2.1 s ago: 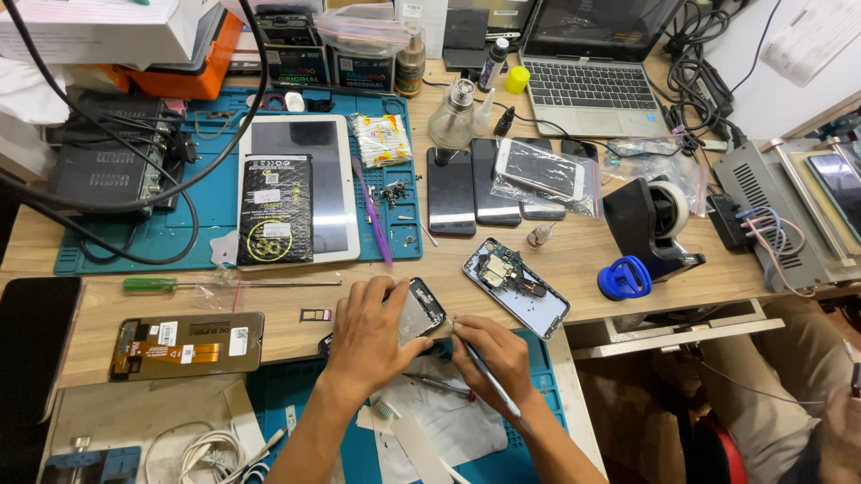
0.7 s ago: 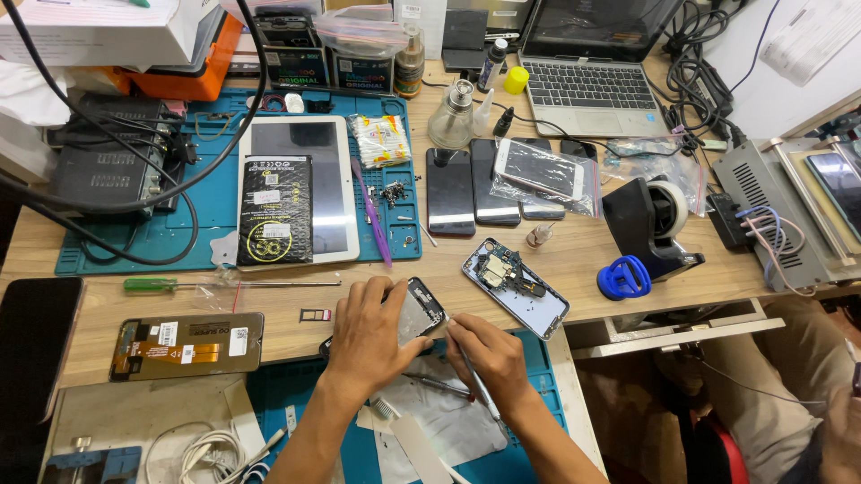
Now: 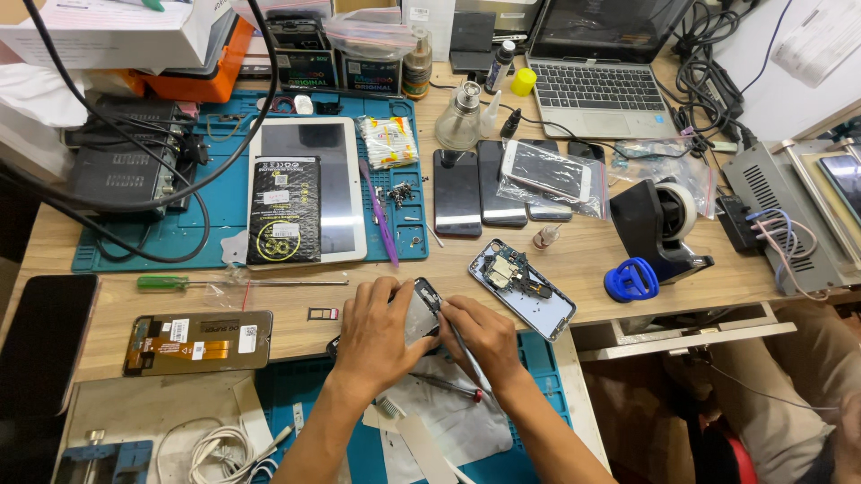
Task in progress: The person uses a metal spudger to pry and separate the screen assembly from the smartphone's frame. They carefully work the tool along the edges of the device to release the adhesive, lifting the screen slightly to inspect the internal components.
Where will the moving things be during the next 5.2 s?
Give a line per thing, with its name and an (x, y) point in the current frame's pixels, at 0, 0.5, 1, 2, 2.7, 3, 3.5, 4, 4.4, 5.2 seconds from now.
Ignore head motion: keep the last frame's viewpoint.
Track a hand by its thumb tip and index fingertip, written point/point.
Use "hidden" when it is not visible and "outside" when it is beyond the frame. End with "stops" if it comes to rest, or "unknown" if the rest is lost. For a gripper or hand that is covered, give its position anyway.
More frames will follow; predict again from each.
black smartphone frame with silver plate: (389, 324) (418, 337) (433, 337) (435, 325) stops
metal spudger: (467, 354) (520, 353) (518, 348) (509, 384) (499, 386) (480, 363) (483, 360) (452, 326) (448, 317) (467, 309)
left hand: (430, 342)/(411, 285) (456, 319)/(405, 284) (440, 324)/(429, 296) (437, 316)/(418, 291) (437, 317)/(417, 291) (440, 316)/(415, 291) (436, 316)/(415, 289) stops
right hand: (439, 312)/(437, 311) (482, 318)/(484, 310) (482, 320)/(484, 308) (474, 347)/(477, 343) (464, 338)/(470, 336) (452, 325)/(455, 324) (451, 318)/(455, 321) (423, 288)/(424, 289) (417, 281)/(418, 280) (426, 282)/(427, 285)

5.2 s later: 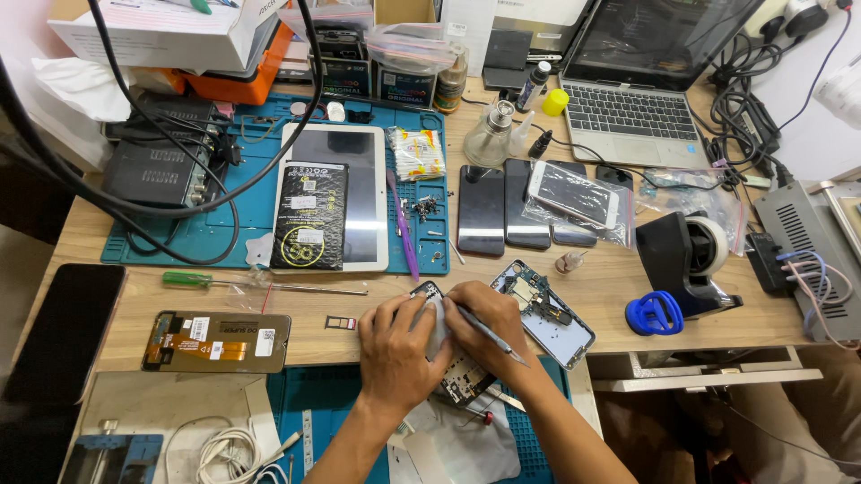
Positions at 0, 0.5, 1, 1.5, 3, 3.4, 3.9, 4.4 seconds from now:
metal spudger: (487, 332) (528, 383) (534, 431) (503, 394) (490, 299) (529, 311) (557, 413) (557, 412)
left hand: (450, 335)/(435, 307) (453, 337)/(435, 308) (454, 337)/(435, 309) (456, 334)/(434, 308) (452, 336)/(433, 307) (454, 336)/(433, 306) (463, 339)/(448, 307) (483, 394)/(456, 332)
right hand: (447, 301)/(448, 304) (485, 347)/(486, 351) (503, 382)/(504, 386) (472, 350)/(473, 352) (442, 292)/(439, 284) (481, 290)/(479, 285) (511, 370)/(513, 362) (512, 370)/(512, 366)

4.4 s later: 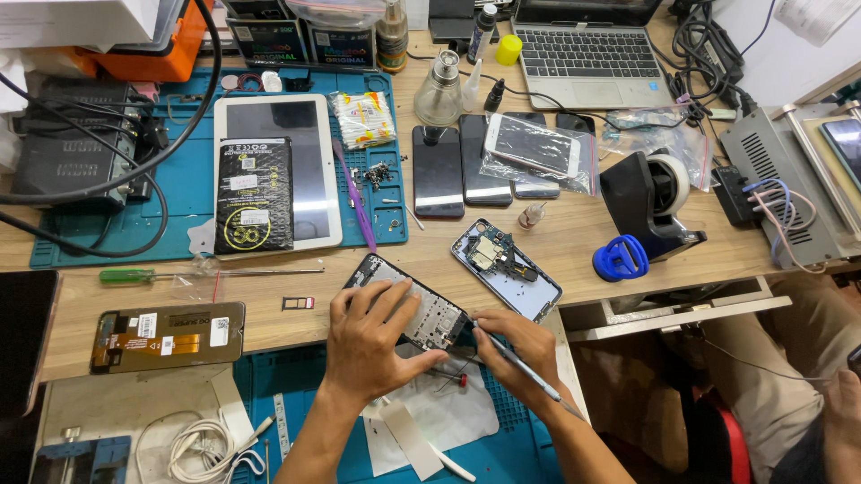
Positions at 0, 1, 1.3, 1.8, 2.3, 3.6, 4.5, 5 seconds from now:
metal spudger: (522, 366) (487, 348) (518, 369) (511, 359) (521, 365) (428, 292) (503, 343) (495, 341)
right hand: (474, 330)/(475, 326) (444, 312)/(445, 310) (474, 330)/(476, 330) (462, 324)/(466, 321) (471, 327)/(476, 328) (378, 268)/(382, 267) (452, 316)/(454, 314) (442, 309)/(445, 309)

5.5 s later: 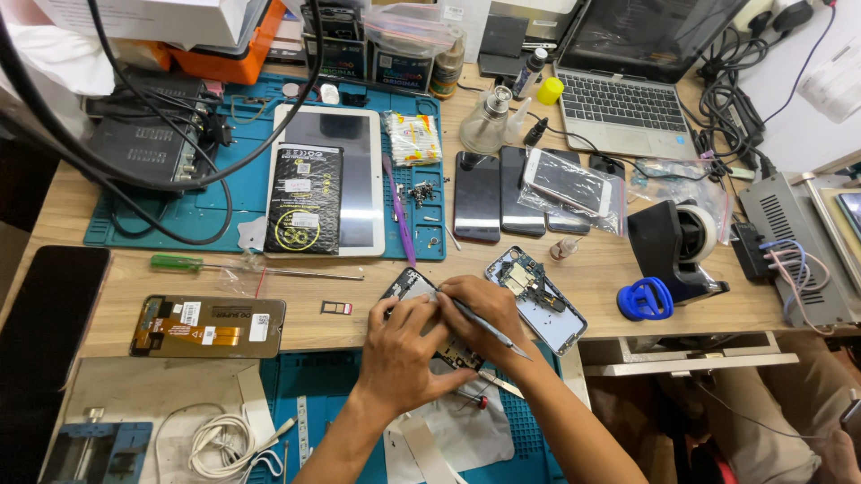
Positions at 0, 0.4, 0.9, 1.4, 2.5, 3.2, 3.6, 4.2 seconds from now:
metal spudger: (483, 323) (470, 303) (543, 350) (549, 365) (530, 339) (527, 342) (548, 353) (531, 361)
left hand: (478, 372)/(450, 318) (476, 372)/(451, 325) (476, 374)/(451, 319) (480, 370)/(450, 319) (461, 355)/(431, 319) (463, 354)/(432, 323) (468, 351)/(435, 311) (472, 344)/(446, 299)
right hand: (441, 295)/(442, 295) (431, 285)/(433, 288) (493, 329)/(491, 331) (506, 336)/(505, 342) (485, 310)/(488, 316) (490, 309)/(490, 320) (499, 314)/(493, 314) (489, 320)/(488, 315)

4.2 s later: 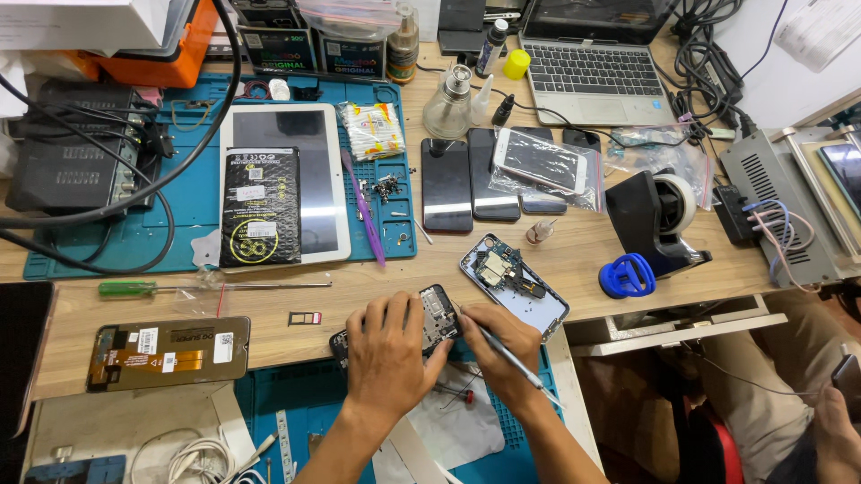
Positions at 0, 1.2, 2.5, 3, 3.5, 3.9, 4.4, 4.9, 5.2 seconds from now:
metal spudger: (509, 356) (502, 355) (490, 362) (492, 368) (490, 366) (489, 365) (481, 355) stops

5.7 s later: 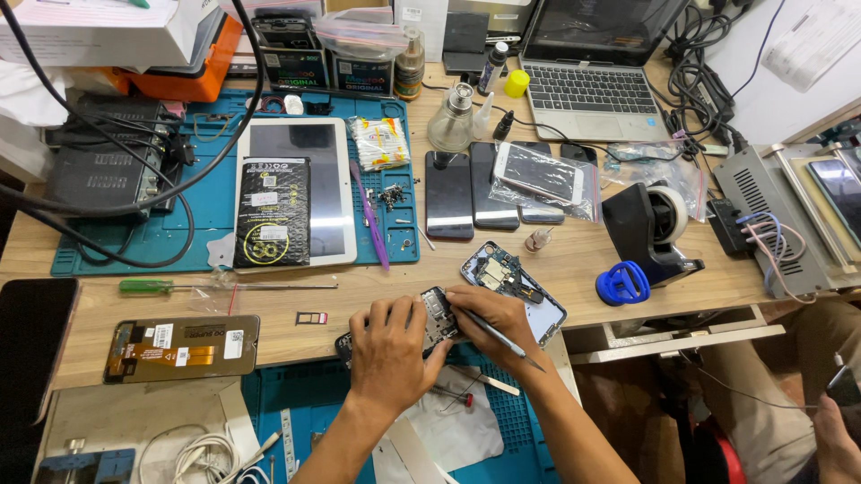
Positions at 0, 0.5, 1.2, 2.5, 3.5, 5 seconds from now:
metal spudger: (495, 333) (512, 331) (491, 364) (487, 366) (484, 365) (480, 358)
right hand: (454, 311)/(447, 297) (458, 307)/(457, 300) (459, 325)/(457, 319) (458, 325)/(454, 320) (457, 325)/(454, 318) (454, 320)/(449, 310)

